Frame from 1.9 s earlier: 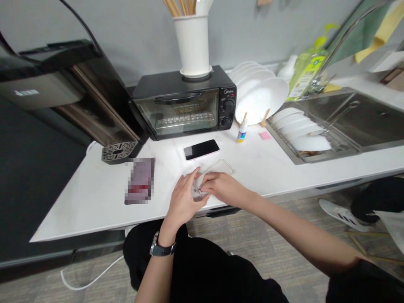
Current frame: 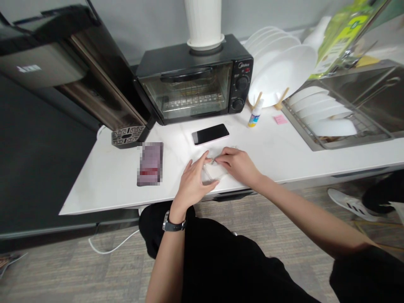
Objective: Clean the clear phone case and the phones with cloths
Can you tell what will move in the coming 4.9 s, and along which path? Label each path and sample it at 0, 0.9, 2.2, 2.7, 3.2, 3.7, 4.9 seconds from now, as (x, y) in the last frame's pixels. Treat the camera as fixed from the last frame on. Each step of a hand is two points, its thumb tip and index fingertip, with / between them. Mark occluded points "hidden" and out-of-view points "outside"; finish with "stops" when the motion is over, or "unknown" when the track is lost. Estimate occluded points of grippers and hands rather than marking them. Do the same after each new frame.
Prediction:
light gray cleaning cloth: (215, 164) (212, 174) (210, 171) (234, 154) (236, 160) (218, 173) (209, 169)
right hand: (219, 161)/(216, 166) (216, 176)/(216, 182) (211, 169)/(210, 172) (233, 155)/(232, 158) (236, 160)/(234, 163) (225, 172)/(224, 176) (212, 173)/(211, 179)

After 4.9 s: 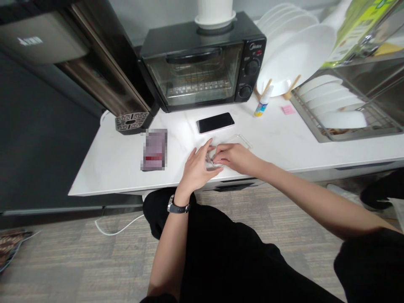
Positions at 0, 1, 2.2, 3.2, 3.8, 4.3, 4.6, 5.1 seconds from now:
light gray cleaning cloth: (213, 157) (238, 144) (222, 160) (232, 141) (226, 149) (217, 152) (227, 145) (215, 156)
right hand: (216, 161)/(214, 167) (240, 145)/(235, 149) (234, 167)/(224, 169) (235, 158)/(234, 146) (234, 171)/(229, 161) (224, 183)/(215, 159) (228, 168)/(223, 156) (215, 183)/(208, 166)

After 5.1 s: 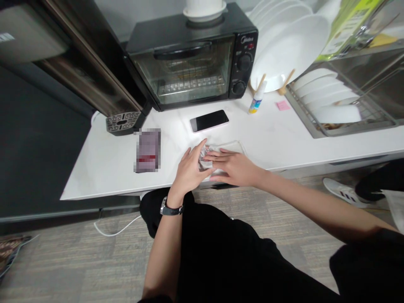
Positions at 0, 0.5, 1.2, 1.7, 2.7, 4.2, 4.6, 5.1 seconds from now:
light gray cleaning cloth: (209, 156) (235, 149) (233, 147) (214, 152) (227, 151) (216, 153) (225, 156) (236, 150)
right hand: (209, 183)/(203, 166) (231, 179)/(230, 158) (236, 174)/(230, 154) (217, 176)/(205, 161) (223, 168)/(220, 154) (213, 175)/(207, 160) (221, 183)/(217, 164) (228, 176)/(227, 154)

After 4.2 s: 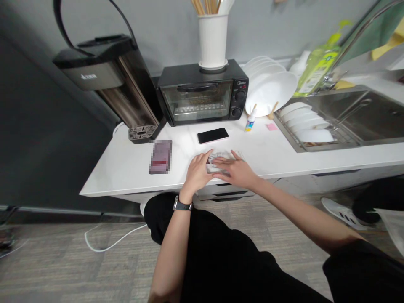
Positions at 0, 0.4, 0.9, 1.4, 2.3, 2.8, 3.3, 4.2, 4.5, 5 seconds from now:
light gray cleaning cloth: (218, 160) (225, 162) (234, 158) (231, 156) (226, 161) (252, 140) (242, 146) (221, 158) (230, 148) (231, 148)
left hand: (219, 172)/(213, 150) (220, 174)/(213, 150) (218, 173)/(211, 149) (218, 172)/(211, 149) (218, 172)/(209, 148) (219, 168)/(208, 153) (212, 160)/(211, 155) (209, 167)/(215, 171) (212, 162)/(217, 165) (213, 163)/(217, 164)
right hand: (214, 178)/(210, 165) (221, 184)/(218, 169) (228, 179)/(227, 161) (227, 172)/(226, 159) (227, 175)/(223, 169) (256, 142)/(250, 139) unknown

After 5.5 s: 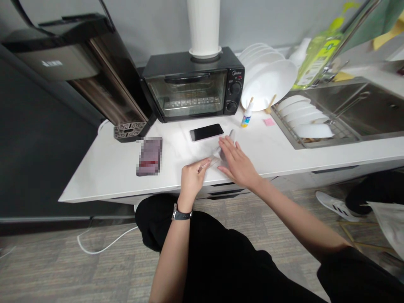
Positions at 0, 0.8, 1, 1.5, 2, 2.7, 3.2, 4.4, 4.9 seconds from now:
light gray cleaning cloth: (226, 147) (228, 148) (208, 162) (222, 151) (227, 149) (231, 147) (216, 158) (204, 164) (200, 167)
left hand: (207, 164)/(211, 165) (206, 166)/(210, 168) (204, 167)/(206, 174) (205, 166)/(208, 172) (205, 166)/(209, 169) (206, 166)/(209, 170) (205, 166)/(209, 170) (203, 168)/(208, 168) (203, 168)/(207, 173)
right hand: (215, 171)/(217, 142) (213, 173)/(216, 143) (208, 186)/(207, 154) (212, 179)/(214, 148) (213, 177)/(218, 146) (216, 172)/(221, 145) (209, 179)/(215, 149) (203, 186)/(210, 154) (204, 188)/(205, 158)

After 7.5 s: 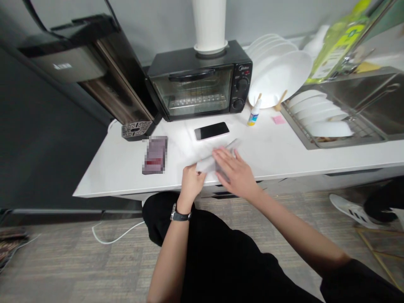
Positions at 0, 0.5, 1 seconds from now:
clear phone case: (218, 160) (214, 152) (219, 145)
light gray cleaning cloth: (215, 160) (217, 151) (225, 141)
left hand: (207, 168)/(208, 174) (208, 155)/(206, 155) (218, 149)/(222, 144)
right hand: (218, 174)/(212, 153) (224, 151)/(216, 144) (229, 141)/(224, 136)

